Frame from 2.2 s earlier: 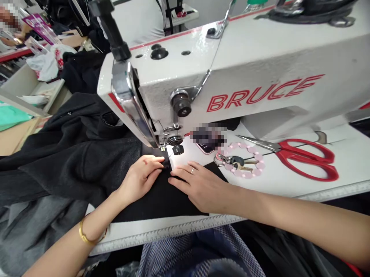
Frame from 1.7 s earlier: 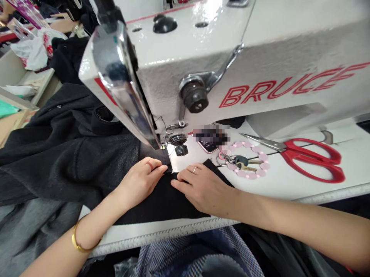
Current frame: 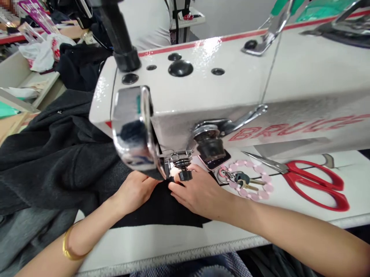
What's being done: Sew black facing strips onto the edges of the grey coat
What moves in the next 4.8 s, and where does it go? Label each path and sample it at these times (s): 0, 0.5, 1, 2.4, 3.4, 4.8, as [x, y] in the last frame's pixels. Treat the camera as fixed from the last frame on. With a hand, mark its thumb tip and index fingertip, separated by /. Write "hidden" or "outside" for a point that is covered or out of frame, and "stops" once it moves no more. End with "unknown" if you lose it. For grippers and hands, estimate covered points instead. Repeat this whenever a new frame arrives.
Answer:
dark grey coat: [64, 158] [58, 160] [63, 158] [64, 150] [66, 149] [59, 159]
black facing strip: [162, 207] [163, 208] [162, 210] [160, 195] [159, 186] [180, 182]
left hand: [158, 181]/[165, 178] [157, 184]/[166, 182] [158, 183]/[163, 183] [155, 170]/[159, 174] [155, 165]/[159, 169] [178, 187]/[168, 173]
right hand: [173, 191]/[177, 191] [174, 191]/[177, 191] [173, 191]/[174, 189] [175, 180]/[174, 182] [171, 175]/[175, 176] unknown

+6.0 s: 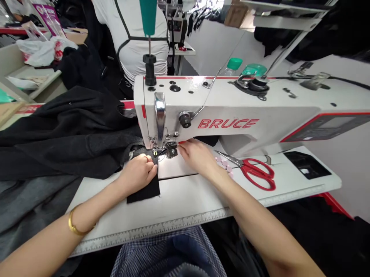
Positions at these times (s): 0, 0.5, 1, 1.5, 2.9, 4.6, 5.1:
dark grey coat: [72, 135] [81, 133] [79, 133] [77, 134] [93, 133] [84, 130] [70, 132]
black facing strip: [146, 189] [152, 188] [156, 189] [157, 189] [155, 188] [163, 187] [158, 191]
red-handled scissors: [249, 168] [248, 167] [231, 185] [191, 170] [269, 182] [260, 168] [260, 168]
left hand: [157, 168]/[150, 174] [161, 173]/[159, 163] [161, 176]/[160, 172] [159, 177]/[160, 175] [161, 176]/[160, 171] unknown
right hand: [183, 147]/[179, 147] [252, 174]/[251, 165] [230, 189]/[236, 189] [187, 171]/[197, 169] [266, 183]/[262, 175] [155, 164]/[153, 168] [128, 170]/[131, 153]

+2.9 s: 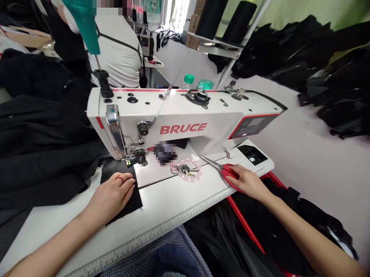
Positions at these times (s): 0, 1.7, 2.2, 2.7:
dark grey coat: [43, 150] [29, 148] [6, 152] outside
black facing strip: [128, 200] [137, 197] [133, 203] [115, 190]
red-handled scissors: [227, 172] [219, 162] stops
right hand: [225, 174]/[223, 168] [127, 174]/[125, 179] [95, 187]/[99, 167] [112, 192]/[115, 187]

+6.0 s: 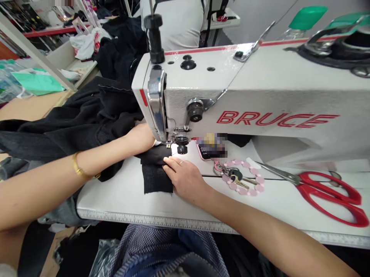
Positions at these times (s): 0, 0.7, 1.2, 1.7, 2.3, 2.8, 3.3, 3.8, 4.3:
dark grey coat: [78, 127] [92, 125] [94, 120] [96, 119] [96, 122] [105, 141] [96, 123] stops
left hand: [159, 135]/[159, 137] [161, 156]/[165, 153] [161, 159]/[164, 160] [157, 156]/[162, 157] [160, 155]/[164, 159] [160, 153]/[166, 151] [161, 160]/[166, 161] [162, 161]/[166, 162] [160, 156]/[161, 159]
right hand: [170, 172]/[163, 167] [171, 175]/[165, 172] [168, 180]/[162, 177] [170, 179]/[165, 180] [167, 175]/[162, 173] [168, 172]/[167, 178] [168, 178]/[162, 172] [168, 181]/[162, 175] [167, 173]/[166, 175]

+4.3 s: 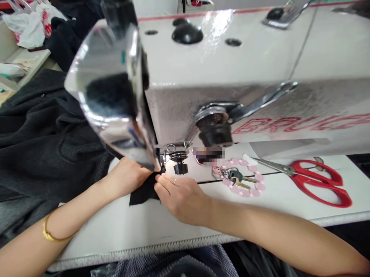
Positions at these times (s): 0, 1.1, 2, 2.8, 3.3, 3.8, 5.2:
dark grey coat: [49, 138] [53, 133] outside outside [52, 180] outside outside
black facing strip: [146, 190] [147, 175] [139, 186] [110, 221] outside outside outside
left hand: [149, 168]/[151, 170] [154, 154]/[154, 161] [144, 173]/[141, 176] [95, 247]/[111, 237] [27, 212]/[4, 185] outside outside
right hand: [162, 190]/[160, 192] [164, 176]/[158, 176] [148, 202]/[146, 197] [128, 226]/[110, 220] [154, 272]/[124, 274] unknown

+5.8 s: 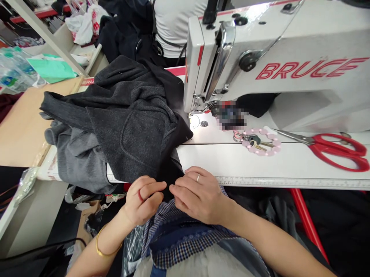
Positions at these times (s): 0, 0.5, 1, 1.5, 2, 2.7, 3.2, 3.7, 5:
dark grey coat: [130, 119] [130, 119] [130, 118] [128, 118] [127, 115] [123, 115] [127, 112] stops
black facing strip: [169, 177] [168, 174] [167, 179] [165, 188] [164, 192] [163, 193] [181, 185] [181, 167] [186, 159]
left hand: [157, 192]/[163, 198] [154, 188]/[166, 189] [154, 182]/[165, 178] [164, 172]/[165, 178] [167, 178]/[162, 182] [173, 172]/[163, 182] [176, 168]/[180, 158] [178, 171]/[186, 170] [183, 177]/[192, 175]
right hand: [176, 191]/[172, 190] [174, 193]/[169, 189] [172, 180]/[167, 179] [169, 175]/[171, 179] [168, 176]/[168, 179] [168, 177]/[164, 176] [184, 168]/[179, 166] [189, 175]/[183, 170] [197, 181]/[190, 177]

